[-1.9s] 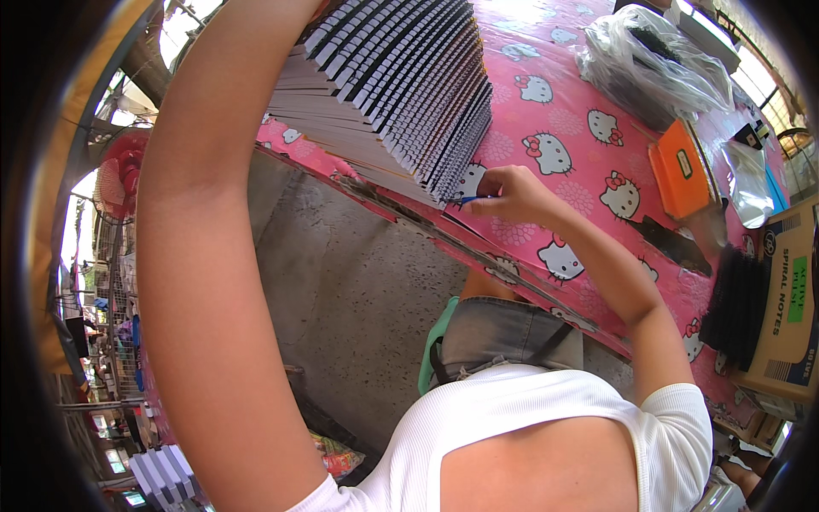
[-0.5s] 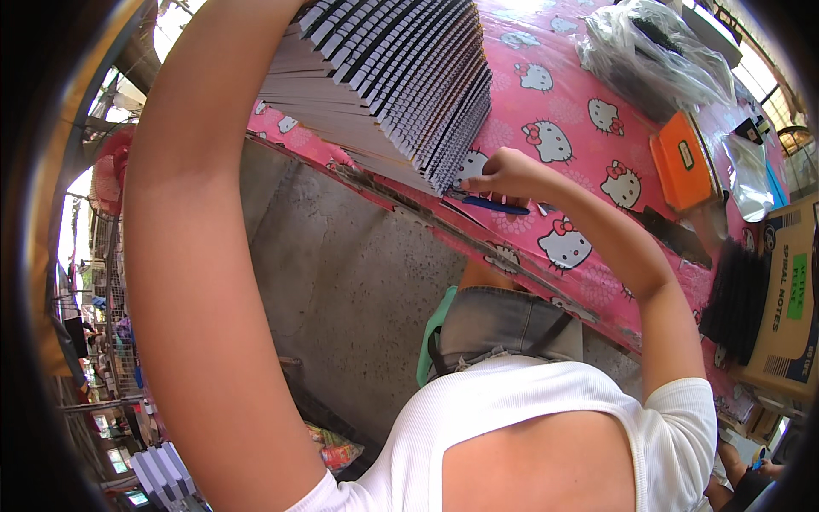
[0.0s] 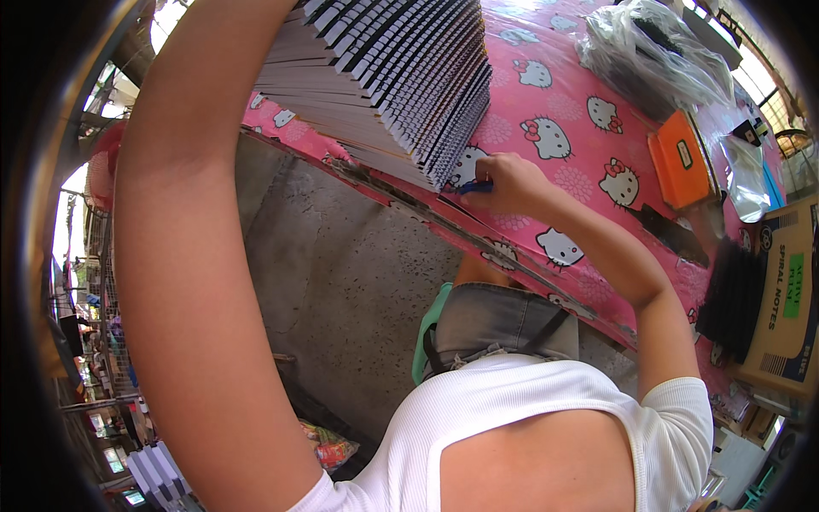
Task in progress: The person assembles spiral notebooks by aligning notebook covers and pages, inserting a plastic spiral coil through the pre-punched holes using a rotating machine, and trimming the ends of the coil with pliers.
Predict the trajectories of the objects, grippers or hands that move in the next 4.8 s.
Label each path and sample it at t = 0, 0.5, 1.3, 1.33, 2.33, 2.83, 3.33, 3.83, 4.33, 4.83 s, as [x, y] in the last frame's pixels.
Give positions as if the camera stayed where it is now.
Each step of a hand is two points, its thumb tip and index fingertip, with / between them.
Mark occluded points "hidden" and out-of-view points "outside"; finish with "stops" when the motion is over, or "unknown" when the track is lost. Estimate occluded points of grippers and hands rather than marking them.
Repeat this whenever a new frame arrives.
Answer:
stack of spiral notebooks: [381, 77] [381, 77] [381, 77] [381, 77] [382, 61] [390, 62] [420, 51] [411, 47] [410, 51] [423, 42]
blue-handled pliers: [473, 187] [480, 184] [506, 198] [506, 198] [542, 189] [548, 192] stops
left hand: outside outside outside outside [330, 105]/[352, 103] [347, 105]/[369, 101] [371, 149]/[385, 134] [337, 126]/[345, 117] [321, 95]/[334, 96] [352, 78]/[375, 78]
right hand: [468, 192]/[485, 175] [468, 194]/[484, 162] [628, 60]/[634, 35] [602, 85]/[607, 54] [547, 208]/[556, 198] [480, 81]/[453, 101] [455, 57]/[435, 72] [497, 127]/[485, 115] [630, 28]/[653, 11] [480, 117]/[470, 137]

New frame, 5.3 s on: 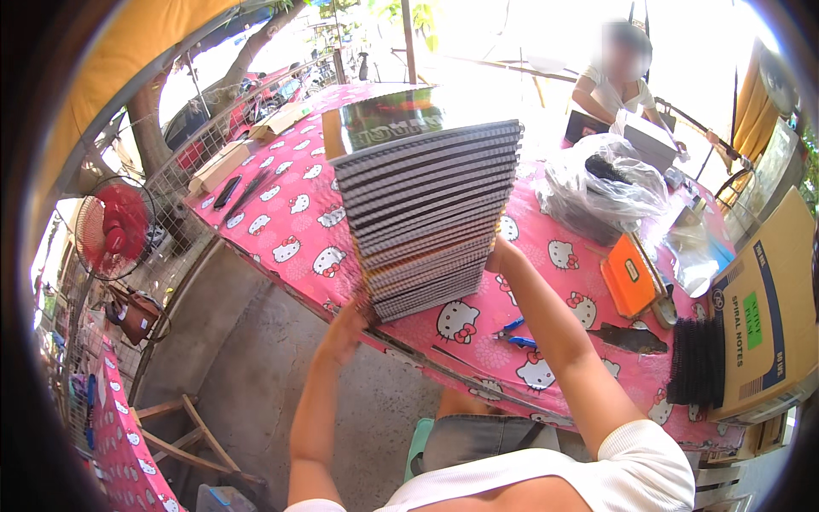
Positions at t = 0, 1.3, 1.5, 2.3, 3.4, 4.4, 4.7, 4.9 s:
stack of spiral notebooks: [420, 211] [433, 204] [442, 231] stops
blue-handled pliers: [514, 334] [514, 334] [514, 334] [561, 263] [483, 177] [491, 192] [497, 200] [486, 202]
left hand: [355, 296]/[377, 289] [343, 274]/[364, 290] [313, 268]/[320, 263] [455, 179]/[431, 137] [439, 184]/[422, 182] [428, 182]/[395, 183] [431, 191]/[393, 182] [439, 199]/[404, 183]
right hand: [466, 215]/[446, 222] [472, 238]/[469, 245] [473, 328]/[477, 287] [556, 271]/[563, 259] [470, 202]/[520, 194] [473, 212]/[516, 195] [481, 221]/[523, 208] [470, 223]/[511, 203]

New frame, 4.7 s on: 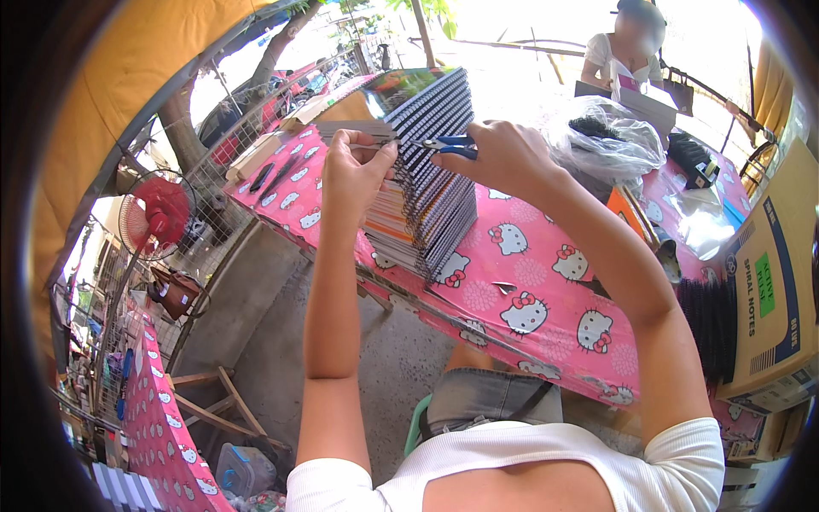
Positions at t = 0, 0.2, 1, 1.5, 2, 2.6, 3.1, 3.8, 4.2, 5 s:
blue-handled pliers: [448, 146] [439, 149] [453, 163] [460, 176] [461, 181] [450, 187] [452, 198] [449, 197] [462, 205] [452, 212]
bunch of black coil trimmings: hidden hidden [366, 167] [375, 175] [382, 182] [387, 188] [389, 198] [382, 205] [386, 205] [395, 217]
left hand: [395, 144]/[371, 142] [402, 150]/[379, 142] [397, 161]/[377, 154] [410, 169]/[388, 163] [415, 179]/[397, 172] [411, 188]/[392, 177] [413, 193]/[396, 186] [407, 197]/[394, 194] [410, 204]/[390, 197] [416, 213]/[396, 206]
right hand: [434, 163]/[482, 154] [425, 165]/[470, 151] [439, 180]/[486, 178] [443, 188]/[483, 177] [444, 196]/[483, 178] [435, 203]/[477, 197] [437, 213]/[479, 210] [437, 214]/[473, 197] [449, 219]/[485, 196] [438, 224]/[477, 210]

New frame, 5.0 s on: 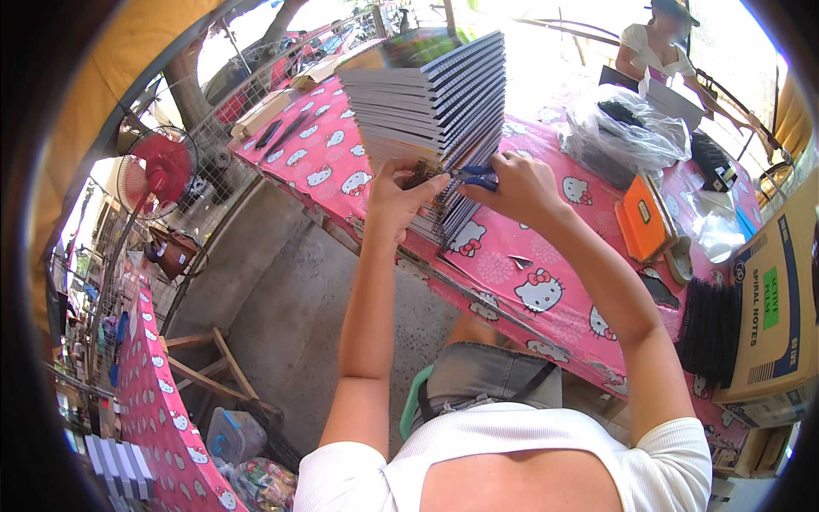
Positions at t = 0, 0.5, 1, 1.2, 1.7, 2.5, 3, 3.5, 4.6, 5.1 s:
blue-handled pliers: [476, 177] [472, 185] [479, 199] [487, 197] [483, 204] [488, 192] [496, 204] [496, 206] [480, 201] [488, 209]
bunch of black coil trimmings: [413, 177] [411, 183] [415, 188] [410, 193] [409, 199] [436, 192] [419, 198] [406, 211] [419, 209] [416, 211]
left hand: [437, 175]/[415, 165] [435, 183]/[415, 173] [438, 186]/[419, 175] [437, 190]/[419, 183] [433, 198]/[418, 189] [454, 201]/[427, 183] [439, 198]/[426, 188] [414, 205]/[408, 191] [447, 207]/[434, 200] [437, 210]/[431, 204]
right hand: [461, 188]/[501, 178] [460, 202]/[501, 197] [467, 212]/[505, 210] [472, 206]/[504, 188] [472, 219]/[506, 213] [479, 214]/[500, 183] [486, 217]/[516, 211] [486, 217]/[508, 202] [469, 216]/[501, 190] [474, 222]/[507, 209]

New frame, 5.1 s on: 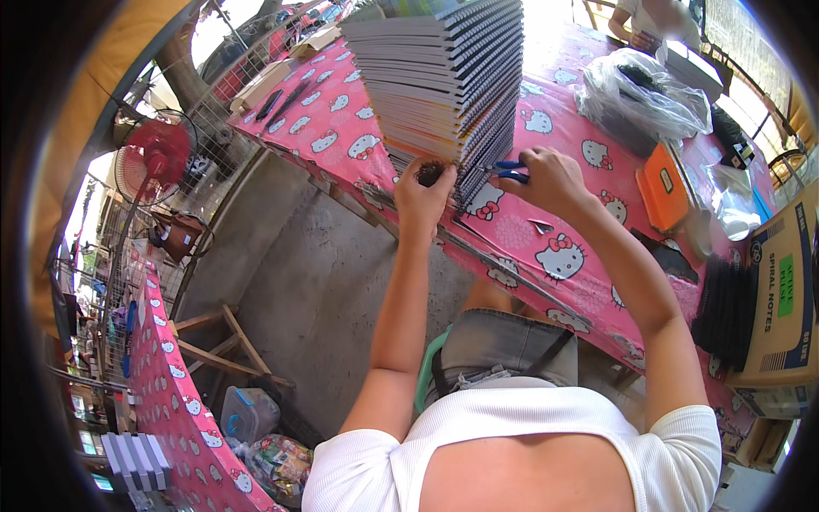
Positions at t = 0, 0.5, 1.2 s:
left hand: [453, 171]/[446, 165] [451, 171]/[437, 162] [448, 175]/[431, 170]
right hand: [492, 183]/[526, 171] [488, 192]/[525, 186] [491, 200]/[527, 193]

